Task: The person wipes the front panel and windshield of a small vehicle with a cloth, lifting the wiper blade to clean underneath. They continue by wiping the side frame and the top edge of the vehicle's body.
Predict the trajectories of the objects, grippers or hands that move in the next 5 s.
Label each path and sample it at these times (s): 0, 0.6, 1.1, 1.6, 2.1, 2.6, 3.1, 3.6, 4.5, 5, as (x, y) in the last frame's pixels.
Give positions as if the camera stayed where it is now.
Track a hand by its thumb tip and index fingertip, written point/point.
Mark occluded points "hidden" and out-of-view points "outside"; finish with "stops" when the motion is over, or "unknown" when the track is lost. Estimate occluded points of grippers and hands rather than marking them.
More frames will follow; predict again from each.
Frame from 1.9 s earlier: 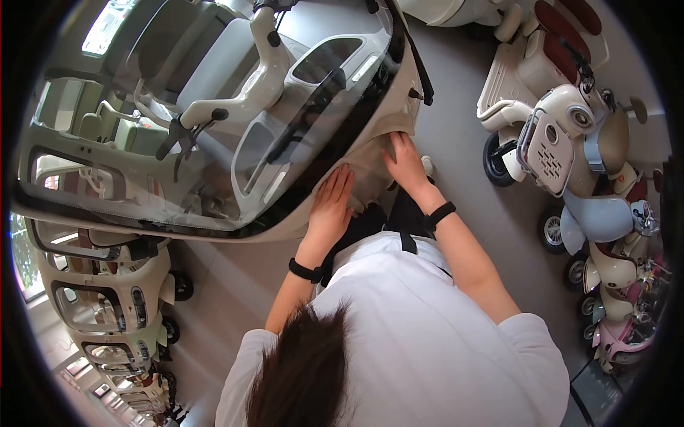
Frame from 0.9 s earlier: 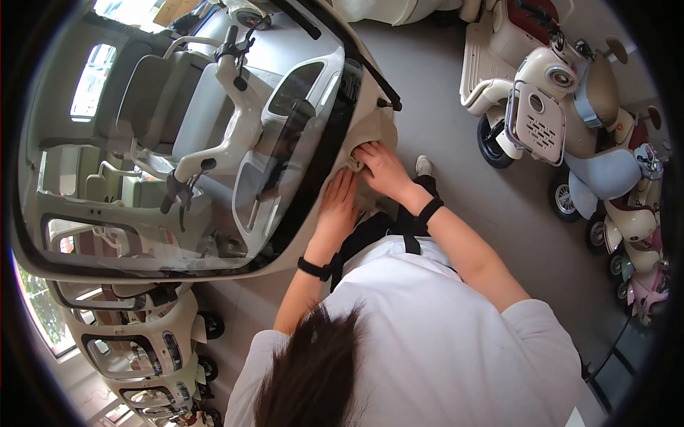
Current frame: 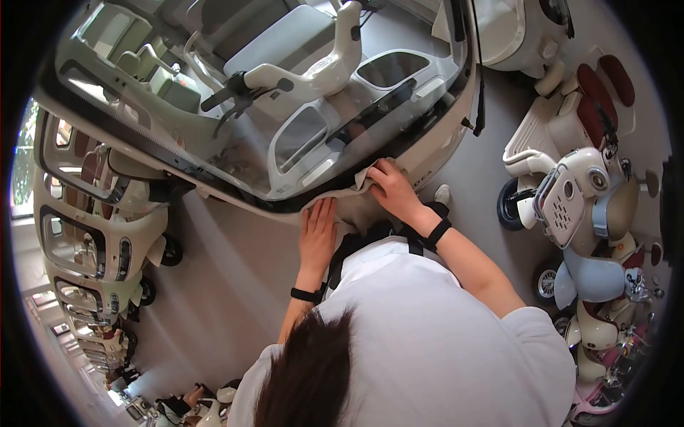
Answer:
beige cleaning cloth: (355, 200) (359, 176) (415, 136) (402, 98) (421, 80) (406, 136) (343, 130) (362, 145) (420, 159) (427, 151)
left hand: (336, 226)/(333, 201) (343, 192)/(334, 165) (392, 162)/(399, 132) (379, 130)/(359, 105) (384, 90)/(376, 56) (358, 144)/(358, 129) (314, 131)/(283, 122) (347, 163)/(330, 153) (402, 197)/(403, 175) (404, 195)/(409, 170)
right hand: (376, 189)/(368, 175) (377, 160)/(376, 142) (435, 106)/(435, 92) (405, 100)/(396, 87) (430, 53)/(426, 37) (420, 102)/(415, 87) (359, 111)/(343, 95) (390, 119)/(378, 103) (455, 142)/(438, 127) (452, 164)/(440, 144)

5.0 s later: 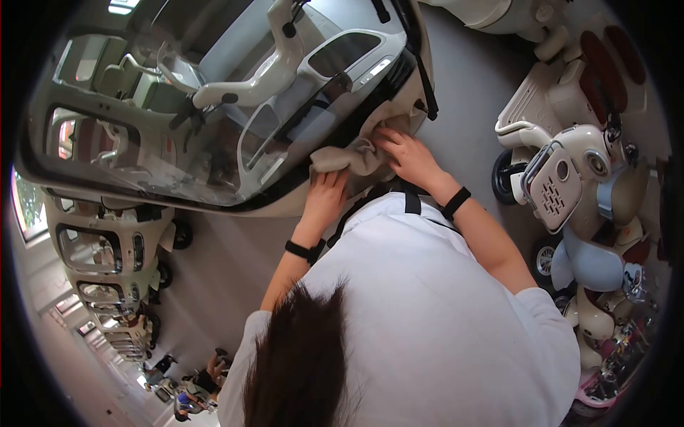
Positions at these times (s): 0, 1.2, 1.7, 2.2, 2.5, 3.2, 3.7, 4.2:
beige cleaning cloth: (366, 146) (414, 115) (404, 127) (397, 131) (396, 128) (382, 124) (381, 127) (379, 136)
left hand: (345, 191)/(347, 167) (399, 141)/(402, 127) (388, 155)/(390, 135) (387, 157)/(389, 138) (387, 156)/(390, 136) (383, 160)/(382, 140) (383, 158)/(375, 154) (365, 177)/(363, 162)
right hand: (395, 157)/(378, 138) (417, 130)/(427, 102) (414, 146)/(419, 115) (415, 147)/(416, 115) (407, 143)/(413, 110) (396, 108)/(409, 77) (397, 109)/(406, 82) (396, 121)/(402, 92)

